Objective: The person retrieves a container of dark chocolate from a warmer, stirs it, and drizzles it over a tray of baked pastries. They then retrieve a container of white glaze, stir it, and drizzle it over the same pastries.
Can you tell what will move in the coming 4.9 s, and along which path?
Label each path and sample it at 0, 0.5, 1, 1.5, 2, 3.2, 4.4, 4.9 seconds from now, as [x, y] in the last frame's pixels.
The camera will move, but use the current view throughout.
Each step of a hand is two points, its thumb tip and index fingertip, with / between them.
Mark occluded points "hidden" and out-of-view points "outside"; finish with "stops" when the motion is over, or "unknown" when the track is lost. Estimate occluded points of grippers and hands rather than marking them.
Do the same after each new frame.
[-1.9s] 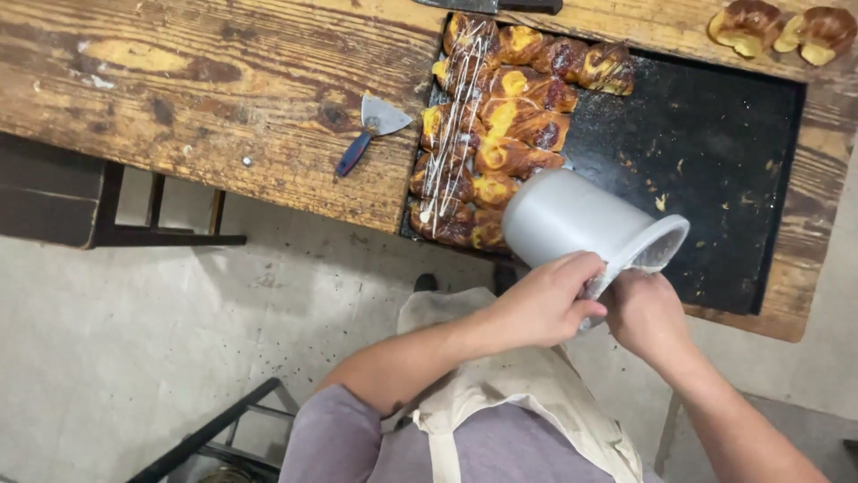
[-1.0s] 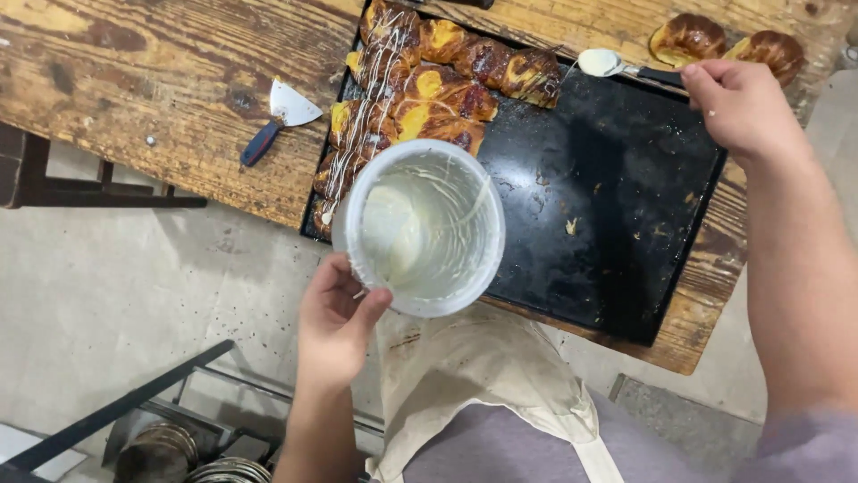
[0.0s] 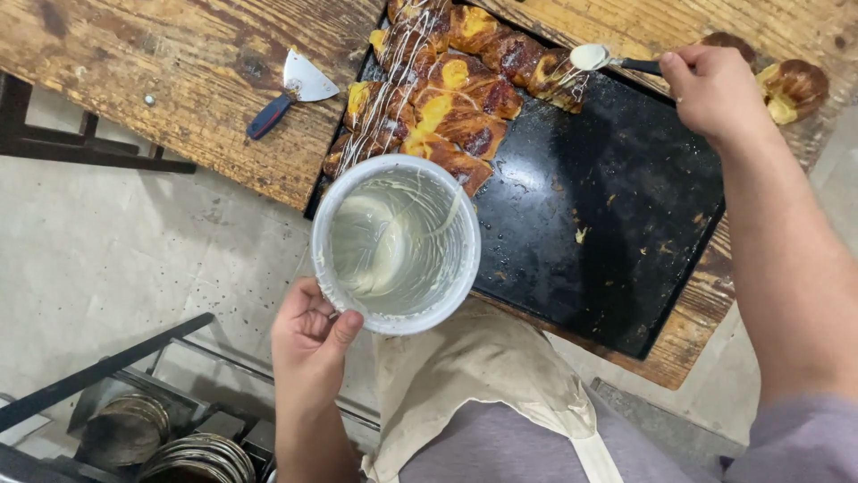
white plastic glaze container: [395, 244] [379, 261] [347, 249] [151, 183] [178, 209] [129, 260] [124, 265] [130, 260]
metal spoon with black handle: [629, 63] [636, 92] [601, 170] [224, 191] [235, 205] [372, 236] [363, 221] [345, 208]
left hand: [358, 315]/[344, 288] [342, 328]/[331, 303] [305, 301]/[305, 280] [159, 243]/[137, 222] [162, 252]/[148, 236] [83, 309]/[94, 291] stops
right hand: [669, 56]/[670, 68] [677, 82]/[684, 118] [646, 207]/[623, 204] [242, 199]/[254, 199] [265, 208]/[274, 208] [383, 241]/[394, 262] [383, 219]/[390, 255] [367, 199]/[378, 239]

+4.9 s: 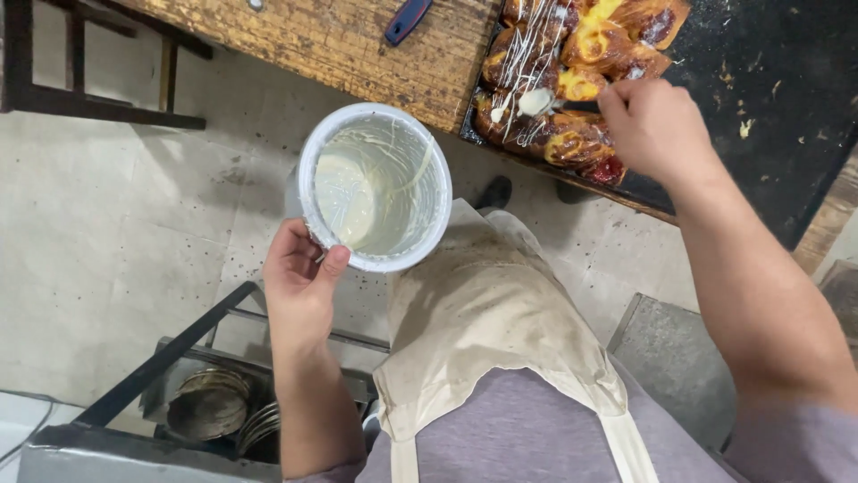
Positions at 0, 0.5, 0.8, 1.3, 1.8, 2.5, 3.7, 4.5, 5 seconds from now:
white plastic glaze container: [370, 186] [426, 163] [433, 144] [442, 152] [413, 159] [403, 161] [398, 170] [438, 127] [434, 118]
metal spoon with black handle: [574, 105] [453, 161] [438, 151] [461, 168] [571, 134] [601, 133] [616, 82] [580, 38] outside
left hand: [345, 248]/[327, 236] [419, 224]/[402, 213] [438, 223]/[429, 208] [417, 212]/[405, 197] [385, 210]/[367, 191] [370, 211]/[352, 196] [369, 224]/[353, 213] [409, 177]/[391, 165] [403, 171]/[384, 158]
right hand: [606, 89]/[631, 133] [499, 168]/[491, 153] [456, 172]/[452, 157] [494, 171]/[479, 179] [625, 134]/[607, 138] [644, 142]/[630, 150] [650, 90]/[638, 111] [609, 30]/[620, 69] outside

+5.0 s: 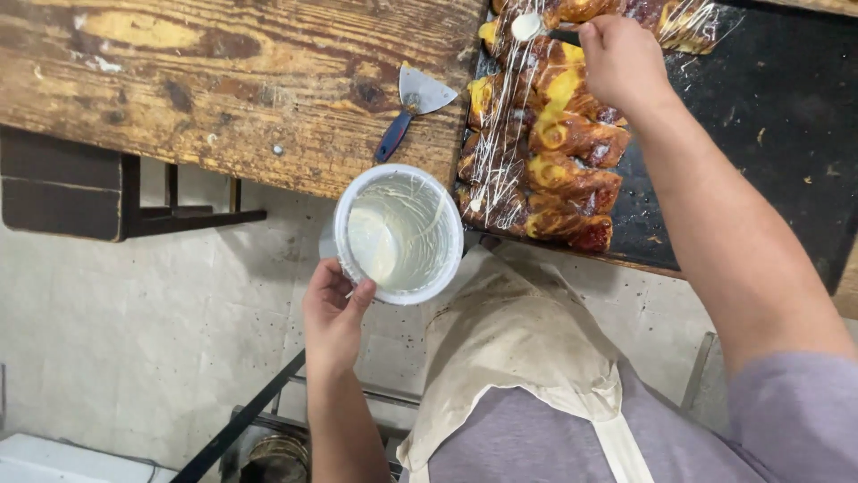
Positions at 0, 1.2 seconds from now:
white plastic glaze container: [395, 233] [297, 369]
metal spoon with black handle: [560, 34] [302, 366]
left hand: [371, 281]/[360, 270] [301, 403]/[299, 403]
right hand: [587, 30]/[585, 50] [325, 336]/[313, 328]

